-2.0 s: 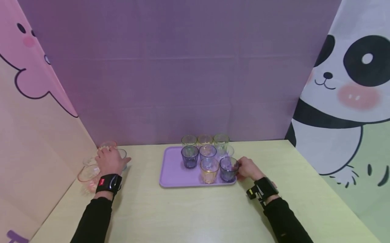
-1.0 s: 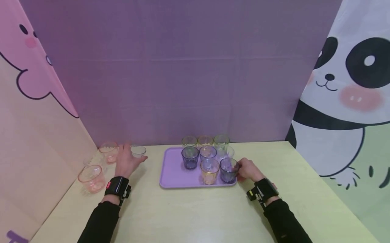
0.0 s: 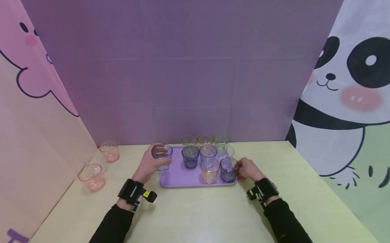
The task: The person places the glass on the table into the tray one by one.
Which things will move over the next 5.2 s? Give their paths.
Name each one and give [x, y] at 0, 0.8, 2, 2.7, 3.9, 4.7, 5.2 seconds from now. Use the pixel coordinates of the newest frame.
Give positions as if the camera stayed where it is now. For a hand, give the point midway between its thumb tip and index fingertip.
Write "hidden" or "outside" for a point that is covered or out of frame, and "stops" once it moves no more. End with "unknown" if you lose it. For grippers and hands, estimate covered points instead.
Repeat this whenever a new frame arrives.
light blue glass: [162, 157] [179, 165] [190, 171] stops
left hand: [169, 153] [186, 162] [192, 170] [191, 170] [177, 158] [128, 148] [101, 163]

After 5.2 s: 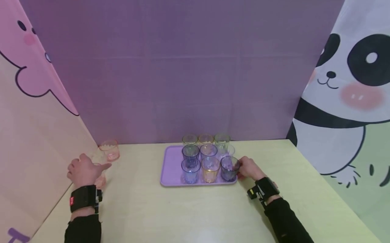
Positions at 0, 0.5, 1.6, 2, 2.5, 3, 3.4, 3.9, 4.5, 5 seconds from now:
pink glass: [97, 179] [94, 176] [94, 162] [115, 152] [135, 143] [157, 141] [166, 143] [169, 142] [174, 146] [174, 146]
left hand: [101, 162] [97, 171] [98, 153] [121, 146] [143, 135] [163, 135] [171, 138] [171, 138] [176, 142] [175, 142]

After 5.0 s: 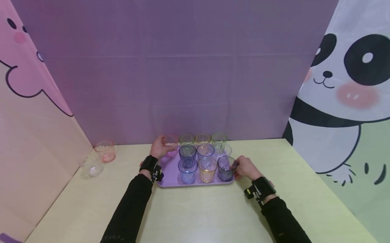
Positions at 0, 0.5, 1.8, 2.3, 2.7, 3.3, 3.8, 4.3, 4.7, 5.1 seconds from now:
clear glass mug: [91, 166] [91, 166] [91, 166] [91, 166] [91, 166] [89, 166] [88, 166] [90, 163] [105, 156] [119, 151]
left hand: [172, 142] [171, 143] [142, 142] [122, 144] [104, 146] [93, 158] [89, 161] [93, 153] [116, 147] [124, 144]

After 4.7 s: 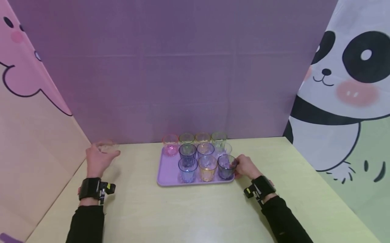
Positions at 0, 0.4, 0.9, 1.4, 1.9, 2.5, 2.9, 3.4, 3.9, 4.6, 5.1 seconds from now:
clear glass mug: [107, 155] [120, 150] [142, 151] [159, 155] [166, 158] [170, 157] stops
left hand: [118, 146] [125, 143] [148, 145] [165, 150] [169, 154] [171, 154] [170, 153] [154, 143] [125, 140] [108, 146] [106, 146]

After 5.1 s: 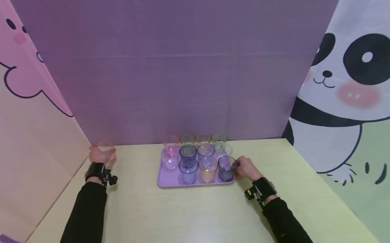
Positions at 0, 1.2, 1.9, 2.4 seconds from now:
pink glass: [107, 153] [127, 153] [147, 160] [155, 165]
left hand: [107, 147] [135, 145] [153, 153] [162, 163]

